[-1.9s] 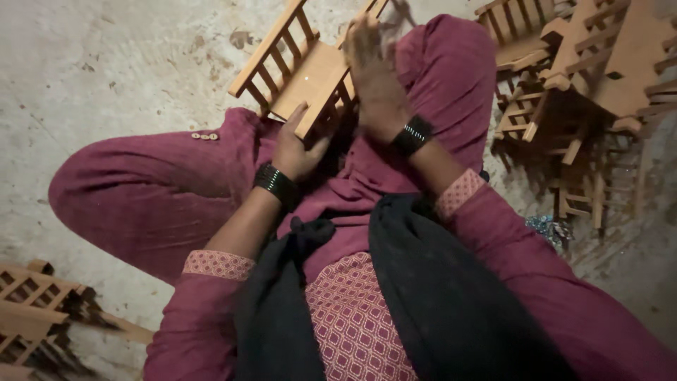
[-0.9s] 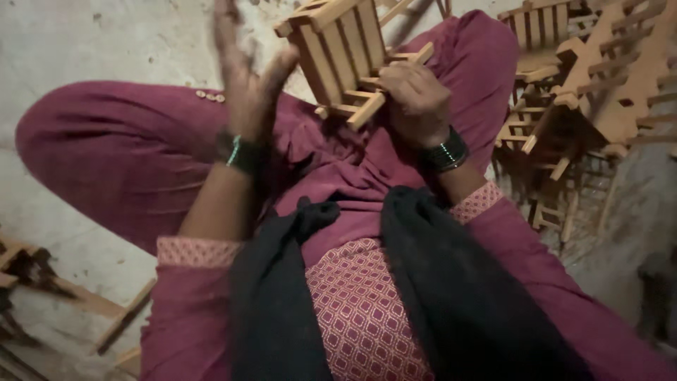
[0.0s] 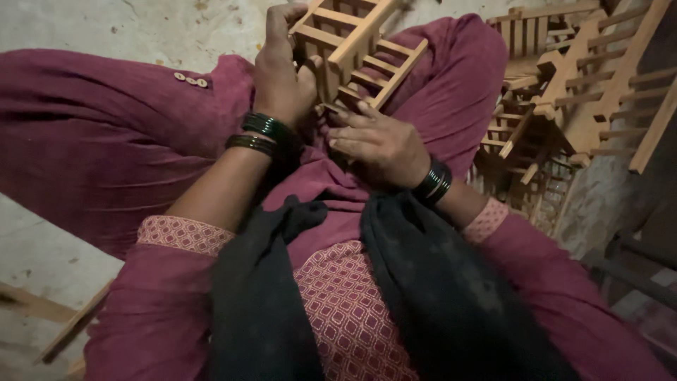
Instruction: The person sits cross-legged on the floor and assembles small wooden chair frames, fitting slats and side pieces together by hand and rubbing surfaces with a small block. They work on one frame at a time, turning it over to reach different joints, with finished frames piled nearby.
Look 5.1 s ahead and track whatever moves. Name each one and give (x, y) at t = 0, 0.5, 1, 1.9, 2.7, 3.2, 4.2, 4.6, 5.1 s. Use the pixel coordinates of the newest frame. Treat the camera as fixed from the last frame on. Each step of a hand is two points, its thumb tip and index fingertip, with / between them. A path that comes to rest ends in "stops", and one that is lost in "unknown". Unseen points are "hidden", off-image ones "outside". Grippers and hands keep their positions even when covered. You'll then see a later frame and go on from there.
small slatted wooden frame with a long T-shaped pole: (351, 55) (344, 58) (330, 34) (319, 26) (321, 35) (336, 35) (331, 14) (353, 11) (351, 5)
small brown sanding block: hidden (340, 129) (346, 102) hidden hidden outside outside (403, 74) (450, 3)
left hand: (311, 57)/(295, 9) (302, 45)/(277, 15) (306, 13)/(299, 1) (312, 20)/outside (314, 31)/outside (312, 24)/outside outside outside outside
right hand: (357, 149)/(340, 143) (362, 124)/(343, 104) (351, 100)/(345, 83) (333, 77)/(330, 55) (318, 106)/(309, 95) outside outside (402, 86)/(422, 69) (435, 23)/(435, 8)

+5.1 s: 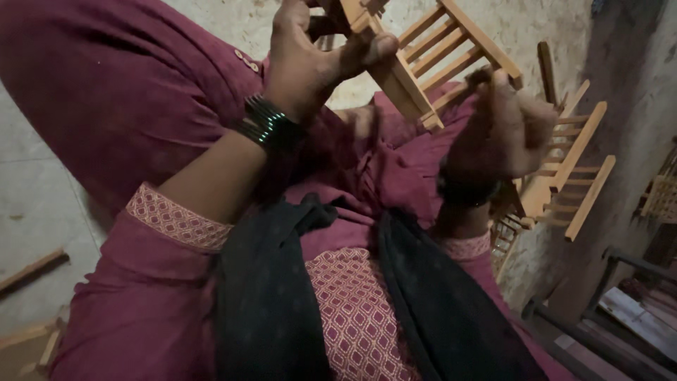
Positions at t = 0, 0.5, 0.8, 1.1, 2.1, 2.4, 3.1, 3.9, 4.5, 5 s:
small slatted wooden frame with a long T-shaped pole: (402, 55) (390, 55) (392, 55) (378, 58) (395, 58) (389, 42) (400, 21) (403, 8) outside (403, 12)
small brown sanding block: (481, 78) (430, 106) (475, 102) (460, 110) (456, 90) (441, 118) outside outside outside outside
left hand: (382, 37)/outside (378, 29)/outside (365, 26)/(340, 2) (354, 27)/(331, 5) (361, 36)/outside (369, 52)/outside (398, 72)/outside (393, 57)/outside (376, 38)/outside (378, 46)/outside
right hand: (464, 89)/(472, 79) (446, 107)/(456, 99) (462, 105)/(473, 106) (449, 123)/(475, 116) (442, 117)/(445, 104) (438, 112)/(445, 101) (377, 59)/outside (394, 18)/outside (393, 8)/outside outside

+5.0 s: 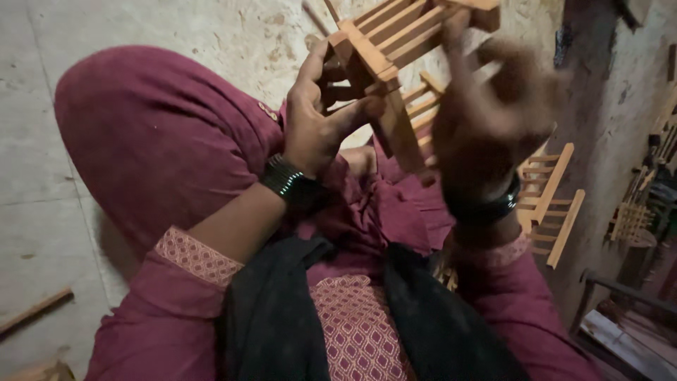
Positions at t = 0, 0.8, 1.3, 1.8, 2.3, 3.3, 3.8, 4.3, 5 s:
small slatted wooden frame with a long T-shaped pole: (397, 79) (389, 75) (389, 90) (381, 91) (357, 102) (355, 135) (359, 134) stops
small brown sanding block: (455, 17) (422, 49) (417, 120) (382, 148) (404, 173) (381, 157) (372, 150) (363, 149) (366, 151)
left hand: (377, 106)/(345, 34) (378, 99)/(346, 32) (361, 107)/(342, 37) (347, 104)/(326, 36) (313, 80)/(316, 30) (340, 125)/(335, 91) (350, 122)/(339, 86) (358, 122)/(351, 98) (362, 119)/(357, 99)
right hand: (410, 77)/(432, 32) (393, 83)/(438, 36) (426, 132)/(418, 118) (375, 150)/(365, 135) (423, 183)/(405, 178) (343, 179)/(336, 172) (386, 160)/(368, 150) (359, 160)/(362, 143) (370, 157)/(367, 144)

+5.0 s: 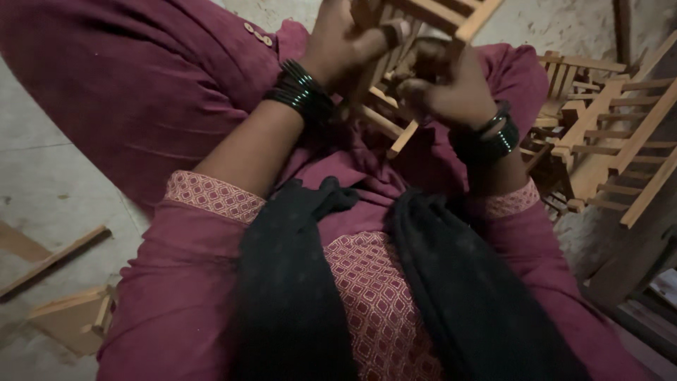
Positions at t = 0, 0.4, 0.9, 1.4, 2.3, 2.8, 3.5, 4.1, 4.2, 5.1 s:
small slatted wooden frame with a long T-shaped pole: (402, 55) (387, 54) (398, 51) (398, 56) outside outside outside stops
small brown sanding block: (404, 74) (412, 67) (422, 58) (432, 48) (378, 38) (368, 38) (375, 21) (376, 53) (397, 42) (361, 44)
left hand: (400, 29)/(394, 0) (406, 15)/(401, 14) (412, 19)/(413, 3) (378, 14)/(384, 7) outside outside outside outside outside outside
right hand: (409, 81)/(407, 64) (388, 91)/(392, 67) (395, 85)/(398, 77) (445, 54)/(450, 51) (377, 40)/(377, 21) (364, 52)/(359, 37) (377, 28)/(378, 10) (381, 61)/(380, 50) (388, 67)/(398, 52) (355, 54)/(362, 51)

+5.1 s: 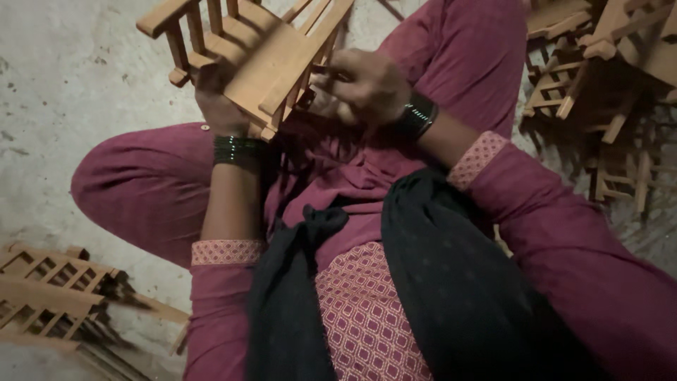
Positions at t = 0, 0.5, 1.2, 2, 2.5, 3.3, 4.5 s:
small slatted wooden frame with a long T-shaped pole: (262, 61) (263, 61) (261, 56) (289, 58) (314, 40) (343, 26) (336, 35)
small brown sanding block: (326, 72) (339, 42) (356, 53) outside outside outside outside
left hand: (226, 64)/(223, 50) (240, 59)/(225, 49) (230, 54)/(213, 36) (231, 46)/(244, 34) (266, 26)/(274, 3) (304, 30)/(313, 16) (285, 17)/(293, 6)
right hand: (324, 83)/(330, 76) (359, 63)/(344, 51) (359, 51)/(349, 43) outside outside outside outside

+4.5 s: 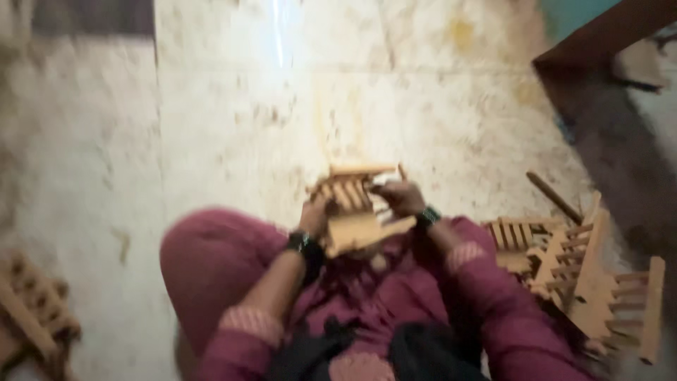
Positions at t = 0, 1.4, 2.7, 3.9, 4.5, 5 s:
small slatted wooden frame with a long T-shaped pole: (358, 214) (364, 212) (351, 215) (342, 205) (367, 182) (365, 189)
small brown sanding block: (374, 188) (388, 170) (384, 179) (393, 175) (413, 133) (356, 162)
left hand: (330, 189)/(337, 186) (342, 194)/(344, 190) (326, 195)/(331, 193) (316, 190)/(320, 175) (346, 225)/(336, 179) (340, 195)/(326, 181)
right hand: (374, 192)/(364, 185) (395, 164)/(385, 163) (386, 170)/(381, 167) (393, 165)/(393, 160) (414, 136)/(405, 132) (351, 158)/(347, 158)

